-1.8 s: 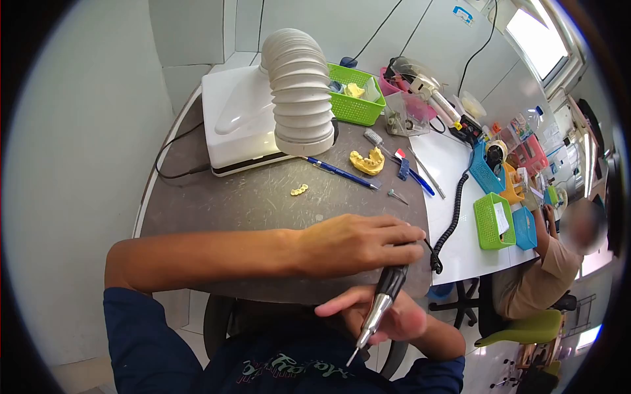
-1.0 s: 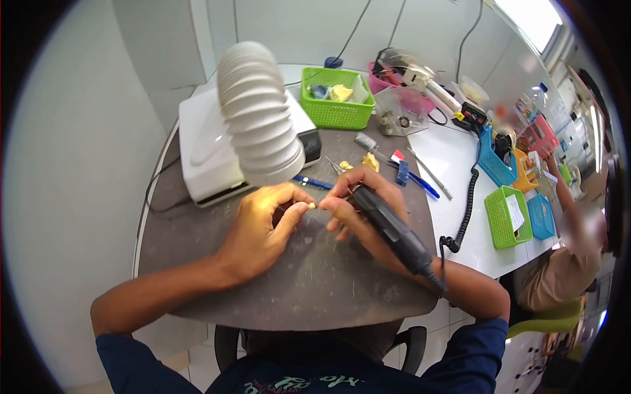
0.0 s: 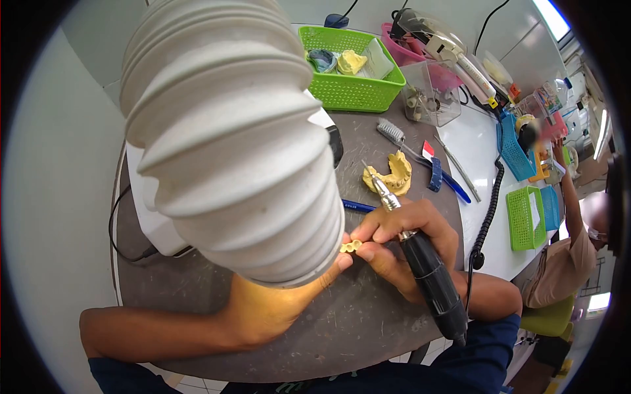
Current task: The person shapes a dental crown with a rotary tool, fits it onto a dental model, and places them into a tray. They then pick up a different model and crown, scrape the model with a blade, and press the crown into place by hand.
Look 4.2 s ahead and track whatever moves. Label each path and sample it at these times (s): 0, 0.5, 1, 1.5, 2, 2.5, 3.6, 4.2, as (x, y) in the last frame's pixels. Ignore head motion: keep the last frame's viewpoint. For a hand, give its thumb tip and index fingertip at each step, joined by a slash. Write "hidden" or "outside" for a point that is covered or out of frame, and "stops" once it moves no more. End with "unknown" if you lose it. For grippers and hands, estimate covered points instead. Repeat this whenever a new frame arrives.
black rotary handpiece: (421, 258) (419, 257) (442, 288) (426, 292) (422, 291) stops
left hand: (339, 260)/(329, 217) (333, 255)/(335, 227) (316, 240)/(318, 217) (296, 240)/(298, 223) (304, 246)/(306, 235) (304, 250)/(309, 241) (306, 263)/(313, 241) (299, 256)/(303, 233)
right hand: (361, 250)/(374, 228) (357, 256)/(378, 235) (388, 278)/(382, 230) (358, 282)/(368, 256) (354, 275)/(364, 257) stops

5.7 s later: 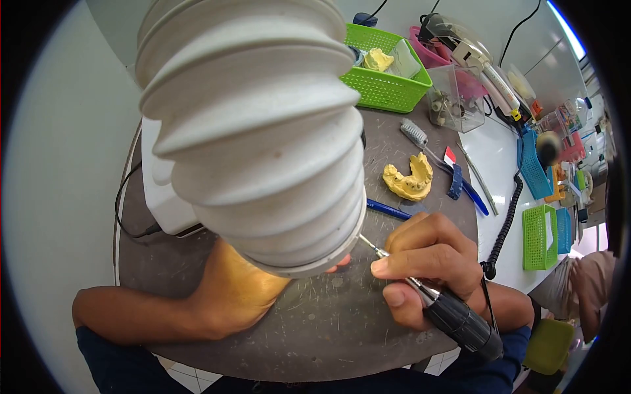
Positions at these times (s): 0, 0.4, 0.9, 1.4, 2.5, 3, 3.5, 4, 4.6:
black rotary handpiece: (441, 306) (441, 307) (437, 313) (433, 311) (428, 309) stops
left hand: (324, 247)/(329, 220) (324, 243)/(330, 219) (311, 249)/(314, 230) (301, 252)/(303, 240) (303, 258)/(309, 249) (317, 260)/(328, 243) (305, 258)/(314, 252) (299, 256)/(304, 250) (300, 258)/(304, 250)
right hand: (372, 294)/(378, 267) (373, 281)/(389, 258) (371, 289)/(386, 261) (366, 283)/(376, 262) (363, 282)/(373, 262) (361, 283)/(371, 262) (367, 283)/(378, 261) (365, 281)/(373, 259) (363, 282)/(372, 260)

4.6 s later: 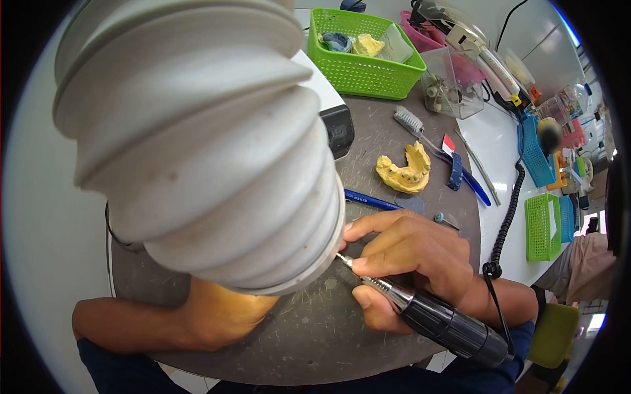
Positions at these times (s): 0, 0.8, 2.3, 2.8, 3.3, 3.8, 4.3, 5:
black rotary handpiece: (426, 314) (426, 315) (434, 318) (435, 318) (548, 216) (509, 178) (501, 153) (499, 156)
yellow dental arch model: (404, 172) (404, 172) (404, 172) (404, 172) (404, 172) (404, 172) (404, 172) (428, 192)
left hand: (291, 260)/(294, 251) (291, 259)/(295, 251) (296, 258)/(297, 236) (304, 259)/(304, 233) (336, 284)/(323, 261) (336, 273)/(339, 251) (314, 265)/(332, 259) (331, 246)/(342, 233)
right hand: (356, 287)/(364, 264) (356, 288)/(365, 268) (359, 291)/(369, 270) (357, 289)/(372, 268) (533, 211)/(525, 233) (504, 188)/(514, 167) (498, 161)/(510, 155) (402, 198)/(418, 161)

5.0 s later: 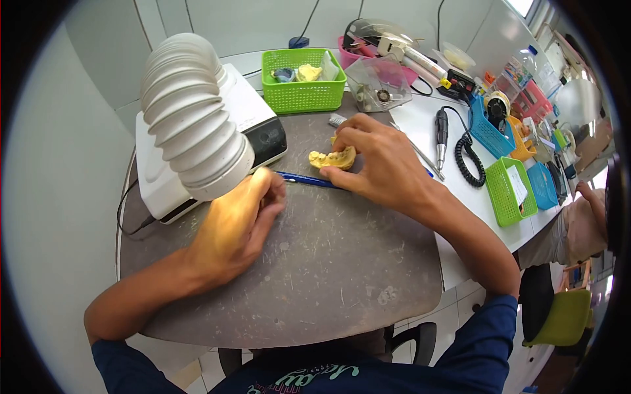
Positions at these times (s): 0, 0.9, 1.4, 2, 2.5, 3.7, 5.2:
small ivory dental crown bridge: hidden (279, 187) (287, 193) (293, 203) (294, 206) stops
yellow dental arch model: (334, 158) (322, 231) (316, 196) (309, 206) stops
left hand: (276, 210)/(278, 195) (275, 195)/(275, 173) (278, 200)/(277, 182) (283, 207)/(284, 193) (284, 207)/(285, 193) (281, 206)/(284, 190) (281, 210)/(283, 197)
right hand: (330, 174)/(341, 146) (331, 256)/(313, 197) (320, 226)/(306, 162) (315, 234)/(294, 176) (317, 233)/(297, 173) (311, 244)/(297, 170) (309, 247)/(298, 178)

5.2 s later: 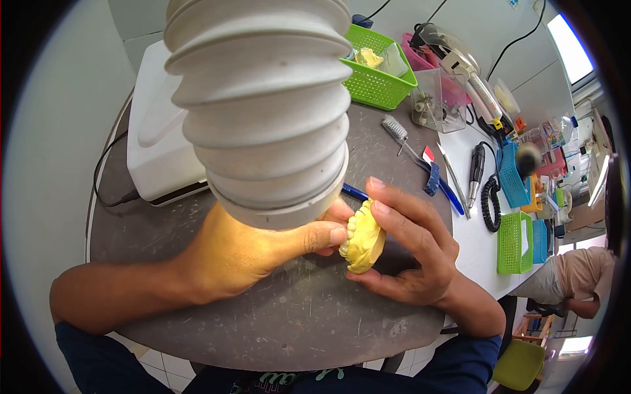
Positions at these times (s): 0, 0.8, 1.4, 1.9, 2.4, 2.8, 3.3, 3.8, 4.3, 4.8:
small ivory dental crown bridge: (349, 234) (352, 236) (350, 236) (349, 233) (352, 237) (352, 257) (363, 253) (366, 258) (361, 258) (361, 254)
yellow dental arch model: (364, 237) (367, 238) (364, 241) (366, 241) (366, 249) (355, 267) (359, 263) (351, 262) stops
small dark square sheet: hidden hidden hidden hidden (388, 196) (388, 196) (388, 196) (388, 196) (402, 193) (393, 270)
left hand: (337, 234)/(336, 213) (336, 233)/(337, 210) (339, 233)/(336, 212) (338, 231)/(333, 216) (338, 236)/(335, 216) (334, 262)/(353, 247) (330, 262)/(361, 245) (343, 255)/(355, 248) (344, 260)/(359, 239) (343, 254)/(353, 244)
right hand: (346, 275)/(371, 201) (348, 278)/(378, 200) (348, 289)/(372, 191) (353, 294)/(371, 184) (350, 301)/(359, 196) (352, 296)/(354, 225) (403, 200)/(381, 181) (403, 202)/(392, 183) (408, 201)/(400, 184) (401, 260)/(401, 256)

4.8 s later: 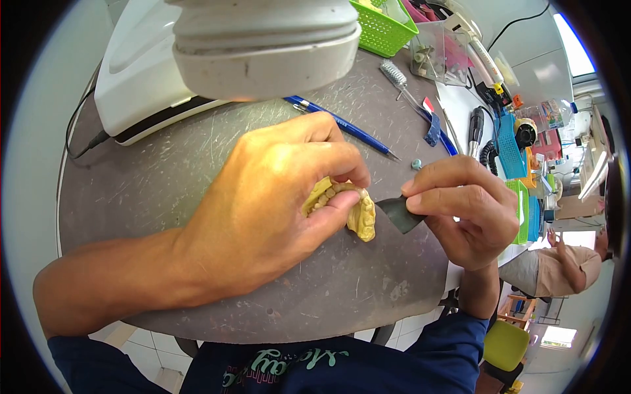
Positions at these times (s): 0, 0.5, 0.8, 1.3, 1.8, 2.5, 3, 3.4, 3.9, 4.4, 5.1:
small ivory dental crown bridge: (361, 194) (359, 193) (358, 193) (359, 192) (358, 195) (355, 193) (360, 218) (364, 238) (361, 237) (363, 237) hidden
yellow dental arch model: (345, 205) (344, 205) (343, 205) (344, 206) (343, 208) (343, 206) (352, 227) (352, 232) (354, 233) (352, 232) (354, 243)
small dark square sheet: (401, 214) (381, 213) (378, 213) (381, 204) (385, 211) (419, 194) (420, 226) (392, 242) (384, 244) (381, 244) (380, 247)
left hand: (339, 195)/(352, 181) (341, 197)/(352, 185) (339, 197)/(351, 184) (340, 196)/(347, 184) (338, 199)/(343, 189) (327, 196)/(352, 185) (331, 238)/(370, 215) (339, 245)/(364, 227) (346, 236)/(359, 229) (346, 233)/(358, 226) (342, 230)/(360, 227)
right hand: (409, 204)/(412, 195) (393, 210)/(396, 197) (390, 208)/(392, 194) (381, 207)/(379, 181) (394, 204)/(380, 189) (413, 188)/(408, 171) (421, 213)/(422, 203) (407, 234)/(401, 229) (395, 239)/(390, 232) (393, 237)/(390, 233) (390, 244)/(380, 231)

